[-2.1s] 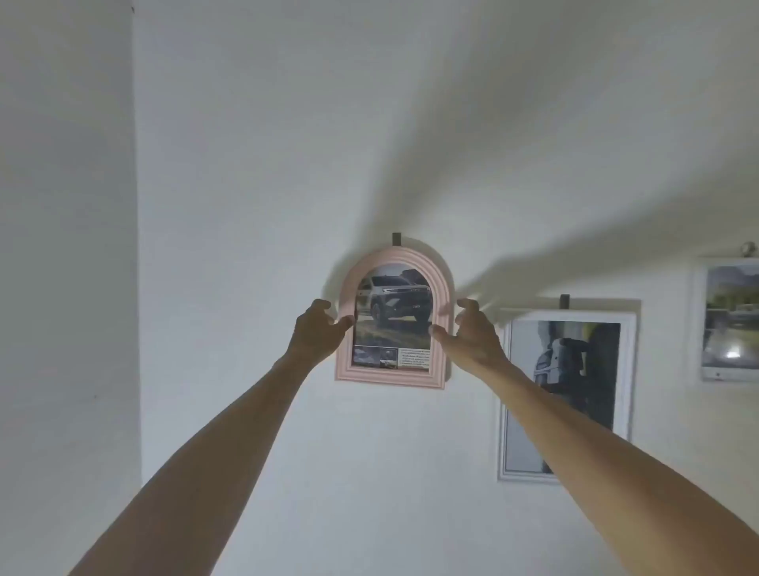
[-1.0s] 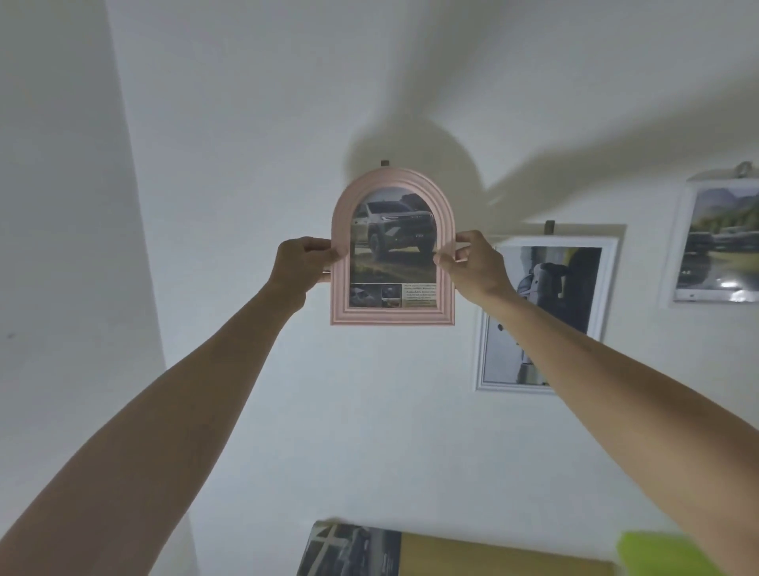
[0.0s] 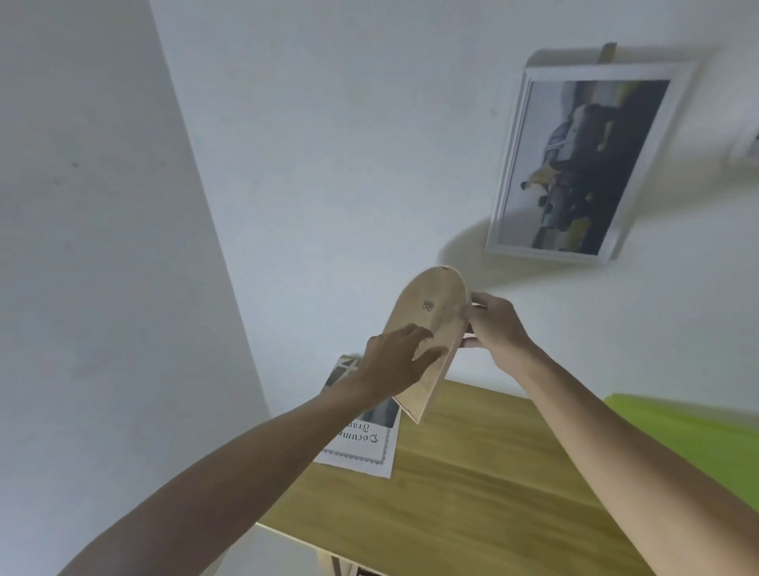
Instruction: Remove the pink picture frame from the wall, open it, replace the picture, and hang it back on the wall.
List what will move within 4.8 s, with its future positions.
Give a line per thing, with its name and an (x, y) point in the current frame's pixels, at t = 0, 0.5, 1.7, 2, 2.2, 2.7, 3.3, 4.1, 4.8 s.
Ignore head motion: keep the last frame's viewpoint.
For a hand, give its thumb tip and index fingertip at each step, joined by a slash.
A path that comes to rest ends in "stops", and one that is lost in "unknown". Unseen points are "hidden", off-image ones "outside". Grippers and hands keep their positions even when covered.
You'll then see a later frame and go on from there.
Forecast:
pink arched picture frame: (429, 338) (429, 388) (384, 429) (388, 429) (385, 414) (402, 438) (416, 450) (431, 460) (429, 457)
stained arched backing board: (427, 336) (429, 388) (397, 438) (394, 432) (388, 408) (437, 429) (544, 473) stops
arched silver truck brochure picture: hidden hidden hidden hidden hidden (376, 415) (421, 439) (438, 445) (427, 441)
left hand: (443, 346)/(431, 334) (384, 371)/(389, 357) (347, 415)/(354, 406) (348, 418)/(353, 411) (345, 406)/(351, 403) (362, 419)/(370, 394) (377, 431)/(385, 410) (389, 436)/(397, 428) (407, 456)/(401, 444)
right hand: (464, 316)/(451, 305) (480, 357)/(469, 346) (416, 374)/(418, 373) (412, 377)/(422, 371) (412, 395)/(419, 393) (467, 441)/(477, 419) (588, 490)/(595, 478) (480, 476)/(478, 465) (447, 472)/(470, 467)

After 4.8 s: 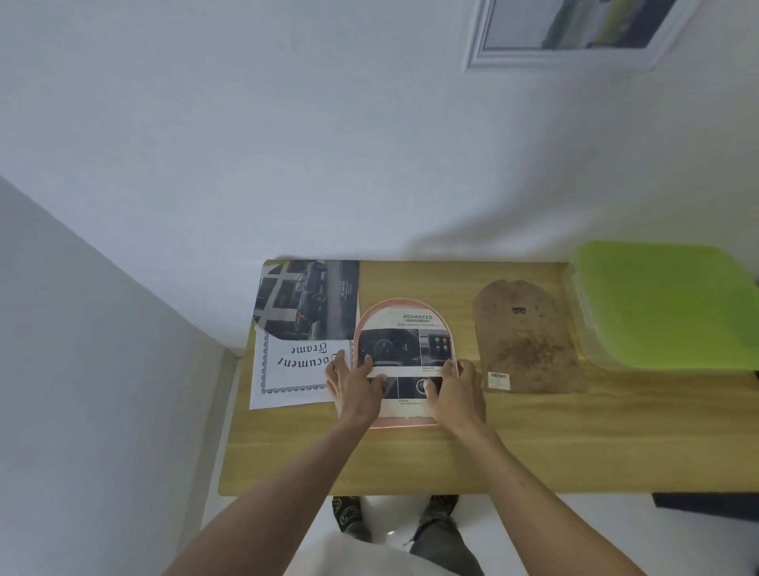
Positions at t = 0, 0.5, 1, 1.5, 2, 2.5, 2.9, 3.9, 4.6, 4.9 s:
arched silver truck brochure picture: (404, 360) (389, 361) (423, 364) (543, 420) (650, 435) (634, 432) (650, 434) (644, 426) stops
arched dark pickup truck picture: (307, 299) (307, 299) (307, 299) (307, 299) (307, 299) (307, 299) (307, 299) (307, 299) (301, 293) (288, 281)
left hand: (381, 373)/(370, 358) (385, 391)/(386, 368) (384, 361)/(374, 361) (503, 411)/(504, 400) (612, 430)/(623, 413) (631, 465)/(621, 431) (607, 438)/(595, 409) (298, 333)/(284, 312) (287, 326)/(280, 332) (266, 294)/(260, 278)
right hand: (429, 378)/(450, 361) (407, 373)/(413, 365) (444, 373)/(453, 355) (590, 429)/(587, 409) (706, 445)/(705, 417) (683, 449)/(677, 427) (649, 432)/(633, 412) (329, 332)/(328, 304) (313, 329)/(304, 318) (309, 291)/(288, 276)

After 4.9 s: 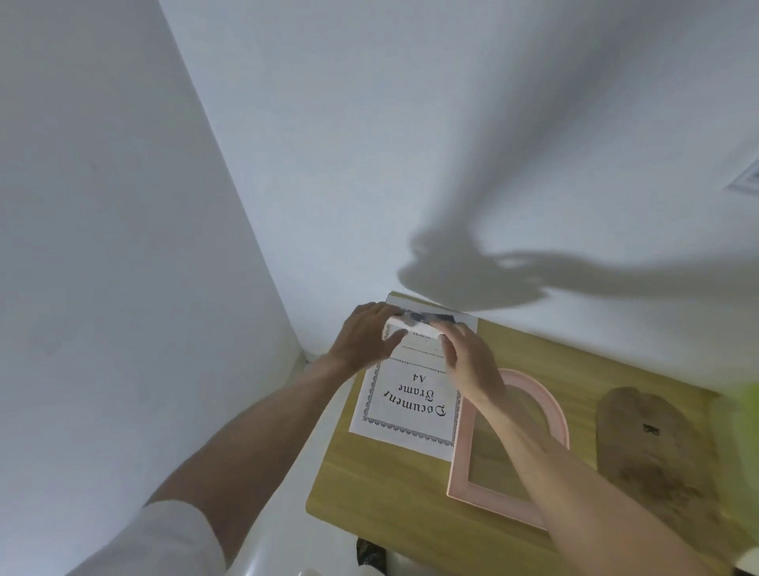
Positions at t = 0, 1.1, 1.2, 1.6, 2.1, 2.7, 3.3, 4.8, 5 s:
stained arched backing board: (658, 463) (658, 463) (658, 463) (658, 463) (658, 463) (658, 463) (653, 461) (519, 453) (518, 454)
arched dark pickup truck picture: (420, 322) (523, 431) (518, 438) (511, 442) (509, 442) (522, 447) (527, 447) hidden hidden
left hand: (403, 331)/(400, 313) (474, 422)/(487, 388) (468, 428)/(483, 400) (477, 433)/(463, 408) (471, 430)/(459, 414) (483, 431)/(473, 418) (650, 485)/(628, 463) (473, 464)/(477, 436) (458, 468)/(472, 451)
right hand: (445, 341)/(431, 321) (570, 447)/(572, 426) (565, 454)/(566, 432) (548, 459)/(565, 432) (544, 458)/(558, 434) (557, 464)/(572, 438) (681, 509)/(723, 491) (568, 518)/(580, 494) (562, 522)/(577, 497)

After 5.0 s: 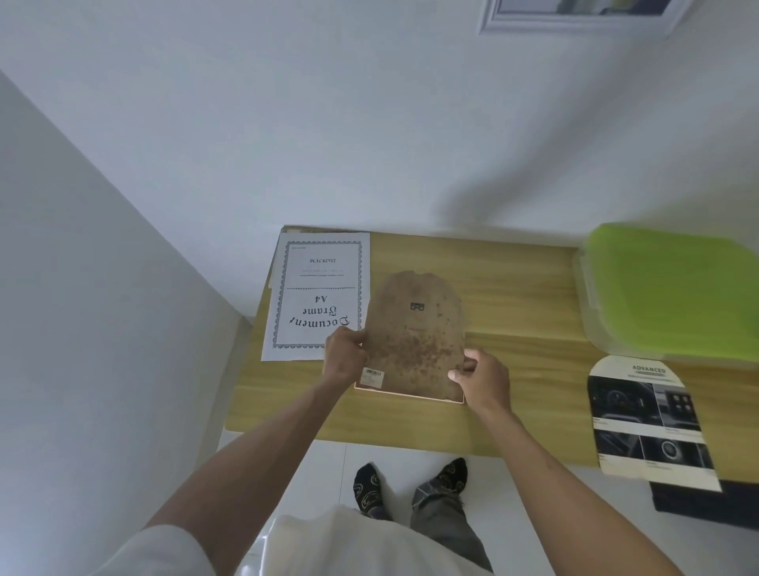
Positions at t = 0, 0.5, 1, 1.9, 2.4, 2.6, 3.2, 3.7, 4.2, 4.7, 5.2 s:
pink arched picture frame: (412, 349) (412, 349) (412, 349) (421, 333) (473, 270) (509, 246) (531, 119) outside outside outside outside
stained arched backing board: (414, 336) (412, 341) (411, 346) (420, 333) (460, 216) hidden hidden hidden hidden hidden hidden
arched dark pickup truck picture: hidden hidden hidden hidden hidden hidden (529, 116) outside outside outside outside
left hand: (356, 358)/(369, 342) (374, 343)/(382, 302) (369, 363)/(395, 293) (398, 325)/(391, 301) (502, 220)/(486, 252) (498, 204)/(476, 235) outside unknown
right hand: (449, 376)/(464, 355) (446, 377)/(451, 309) (444, 377)/(428, 293) (461, 340)/(466, 331) (476, 268)/(477, 248) (484, 269)/(488, 239) (710, 45)/outside outside unknown

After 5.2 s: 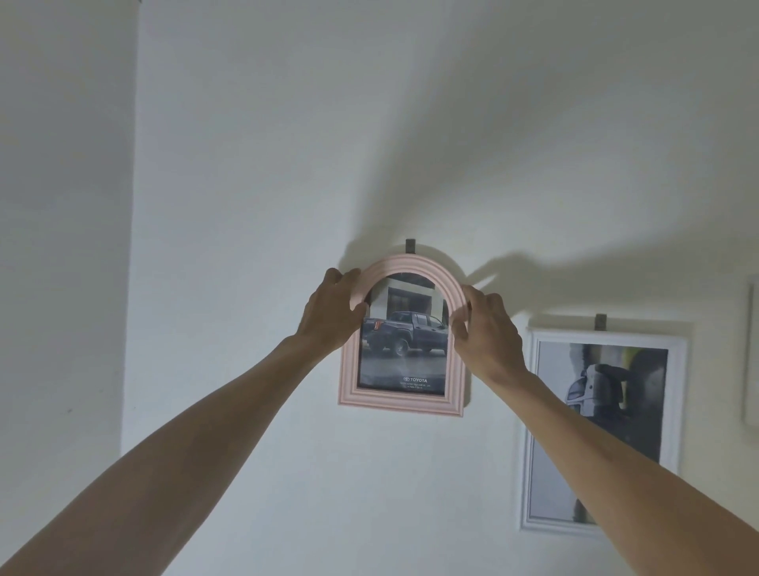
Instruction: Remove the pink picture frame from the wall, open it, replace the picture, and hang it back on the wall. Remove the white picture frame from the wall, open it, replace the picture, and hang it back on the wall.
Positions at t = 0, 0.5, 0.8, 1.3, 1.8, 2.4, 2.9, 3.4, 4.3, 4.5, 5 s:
white rectangular picture frame: (601, 433) (601, 433) (601, 433) (602, 431) (610, 453) outside outside outside outside outside outside
rectangular man and truck picture: (601, 428) (601, 428) (601, 428) (601, 431) (610, 453) outside hidden hidden hidden hidden hidden
left hand: (364, 302)/(360, 273) (385, 299)/(371, 268) (488, 361)/(477, 330) (543, 406)/(522, 386) (543, 426)/(539, 412) outside outside outside outside outside outside
right hand: (461, 322)/(459, 294) (500, 319)/(512, 291) (610, 342)/(641, 308) (670, 418)/(680, 387) (695, 435)/(693, 404) outside outside outside outside outside outside

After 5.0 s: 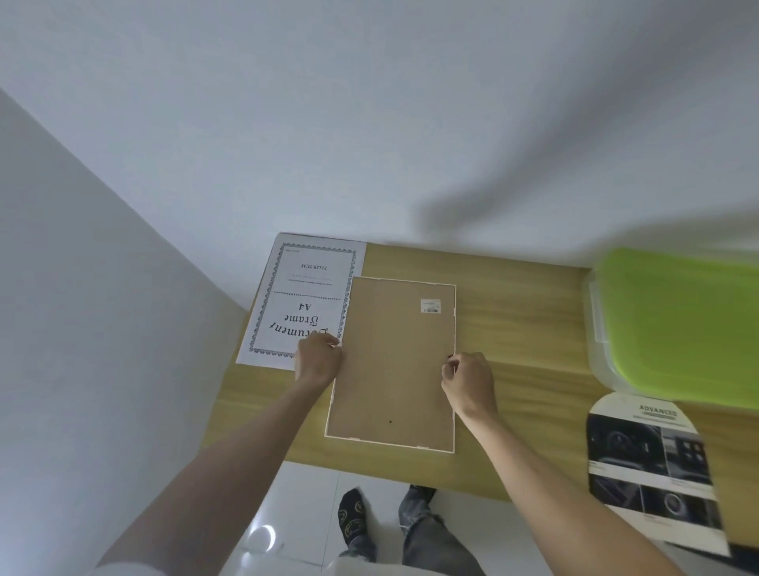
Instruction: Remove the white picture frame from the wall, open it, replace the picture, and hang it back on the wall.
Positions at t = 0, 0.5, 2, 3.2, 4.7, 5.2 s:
rectangular brown backing board: (395, 362) (385, 366) (552, 376) stops
rectangular man and truck picture: hidden hidden (395, 362) (395, 362) (475, 396) (552, 462)
left hand: (332, 354)/(341, 346) (331, 362)/(335, 374) (481, 395)/(479, 380) (379, 402)/(346, 352) (387, 429)/(389, 392) (447, 444)/(450, 406)
right hand: (452, 368)/(444, 368) (441, 372)/(439, 373) (547, 393)/(566, 370) (410, 391)/(449, 367) (546, 418)/(549, 399) (640, 496)/(647, 450)

